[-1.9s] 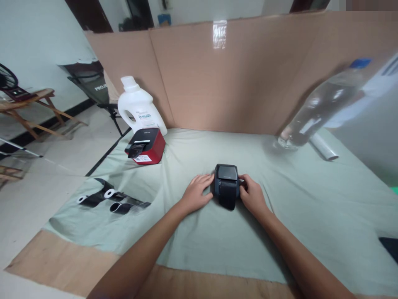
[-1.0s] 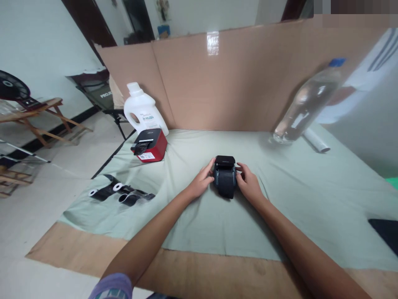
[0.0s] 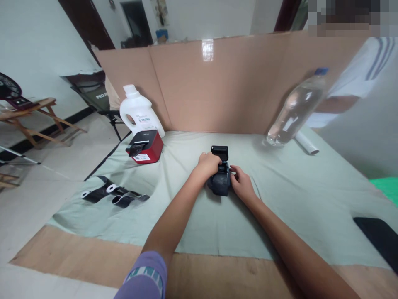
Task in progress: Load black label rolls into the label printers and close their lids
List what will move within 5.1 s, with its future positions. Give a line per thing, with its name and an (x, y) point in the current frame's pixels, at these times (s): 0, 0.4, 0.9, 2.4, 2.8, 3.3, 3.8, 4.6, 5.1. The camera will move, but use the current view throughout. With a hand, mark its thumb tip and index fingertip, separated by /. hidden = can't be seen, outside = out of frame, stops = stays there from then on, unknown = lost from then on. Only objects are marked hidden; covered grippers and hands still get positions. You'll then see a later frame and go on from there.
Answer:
small black label printer: (221, 177) (216, 176) (214, 177) (211, 177) (204, 176) (204, 176) (207, 176) (209, 177) (212, 176)
black label roll: (219, 176) (216, 172) (150, 166) (131, 178) stops
black label roll: (117, 191) (117, 191) (117, 191) (104, 184) (164, 172) (208, 179) (218, 169) (217, 179) (217, 181)
left hand: (215, 168)/(221, 168) (215, 163)/(222, 158) (152, 170)/(150, 162) (106, 184)/(106, 175) (169, 168)/(164, 154) (210, 178)/(203, 163) (215, 192)/(211, 173) (218, 191)/(218, 177) (219, 196)/(224, 190)
right hand: (231, 175)/(228, 167) (231, 174)/(228, 167) (232, 175)/(228, 166) (232, 176)/(227, 168) (233, 164)/(229, 156) (214, 181)/(205, 177) (224, 166)/(218, 161) (227, 158)/(225, 147) (223, 156)/(221, 144)

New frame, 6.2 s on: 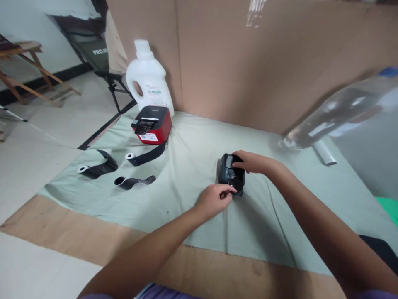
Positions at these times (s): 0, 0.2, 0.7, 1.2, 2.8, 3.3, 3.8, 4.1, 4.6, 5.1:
small black label printer: (231, 173) (230, 173) (240, 172) (315, 175) (320, 177) stops
red and black label printer: (153, 125) (153, 125) (153, 125) (153, 125) (206, 126) (236, 164) (234, 166) stops
black label roll: (233, 181) (233, 182) hidden hidden (366, 188) stops
left hand: (230, 195)/(237, 193) (230, 195)/(237, 194) (231, 200)/(237, 203) (242, 221)/(244, 200) (192, 129)/(193, 118) (222, 180)/(217, 156) (220, 179)/(216, 158) (220, 180)/(217, 158) (220, 181)/(223, 170) (222, 184)/(224, 175)
right hand: (233, 164)/(231, 158) (231, 164)/(232, 156) (231, 170)/(239, 157) (307, 168)/(322, 160) (195, 145)/(230, 120) unknown

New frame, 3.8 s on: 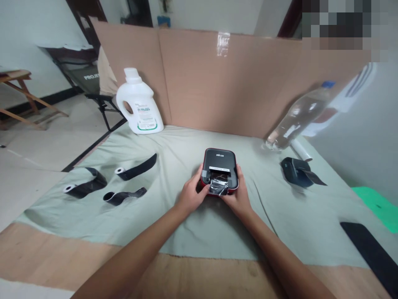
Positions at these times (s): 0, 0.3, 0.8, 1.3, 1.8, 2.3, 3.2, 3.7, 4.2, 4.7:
black label roll: (218, 185) (218, 185) (218, 185) (218, 185) (218, 185) (218, 185) (218, 185) (218, 185) (218, 185) (219, 172)
left hand: (209, 184)/(203, 164) (209, 184)/(204, 164) (208, 186)/(209, 175) (210, 187)/(211, 179) (211, 188)/(214, 178) (211, 179)/(213, 180) (208, 189)/(217, 180) (208, 190)/(218, 186) (208, 190)/(218, 186) (207, 189)/(214, 182)

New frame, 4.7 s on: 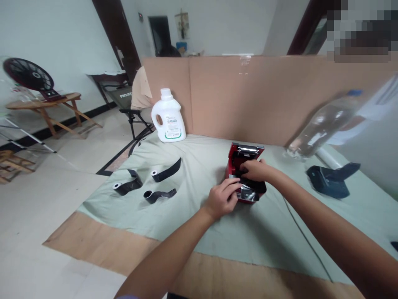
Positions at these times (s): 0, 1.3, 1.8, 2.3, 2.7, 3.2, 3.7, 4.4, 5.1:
black label roll: (159, 176) (159, 176) (159, 176) (170, 154) (261, 157) (249, 175) (245, 174) (247, 177) (249, 189)
black label roll: (247, 177) (158, 142) (160, 154) stops
right hand: (244, 176)/(242, 176) (157, 145)/(161, 143) (151, 159)/(157, 152) (170, 150)/(173, 150) (267, 154)/(265, 157) (251, 171)/(253, 170) (246, 169)/(239, 166) (247, 169)/(243, 172) (261, 159)/(256, 159)

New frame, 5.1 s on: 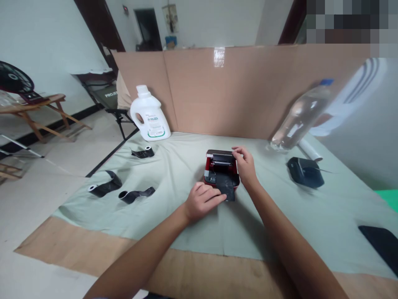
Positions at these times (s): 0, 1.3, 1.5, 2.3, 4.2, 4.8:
red and black label printer: (221, 172) (222, 171) (222, 171) (222, 173) (148, 141) (147, 146)
black label roll: (224, 183) (146, 136) stops
black label roll: (146, 152) (146, 152) (146, 152) (148, 153) (136, 171) (136, 171)
left hand: (218, 197)/(226, 197) (212, 186)/(213, 173) (211, 185)/(213, 172) (148, 153)/(153, 149) (142, 138)/(146, 143) (139, 147)/(136, 149)
right hand: (235, 153)/(232, 153) (235, 168)/(236, 155) (234, 169)/(235, 155) (235, 168)/(235, 157) (148, 154)/(160, 136) (209, 178)/(214, 164)

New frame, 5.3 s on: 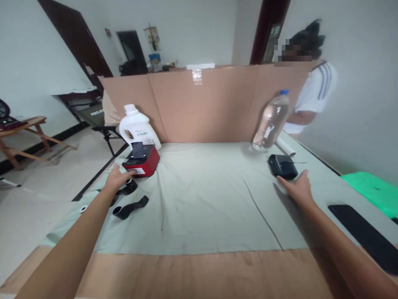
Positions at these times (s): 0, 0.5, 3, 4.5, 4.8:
small black label printer: (282, 166) (253, 167) (208, 175) stops
right hand: (276, 176)/(301, 170) (247, 169)/(256, 165) (202, 186)/(216, 169) (201, 184)/(212, 170) (202, 185)/(215, 168)

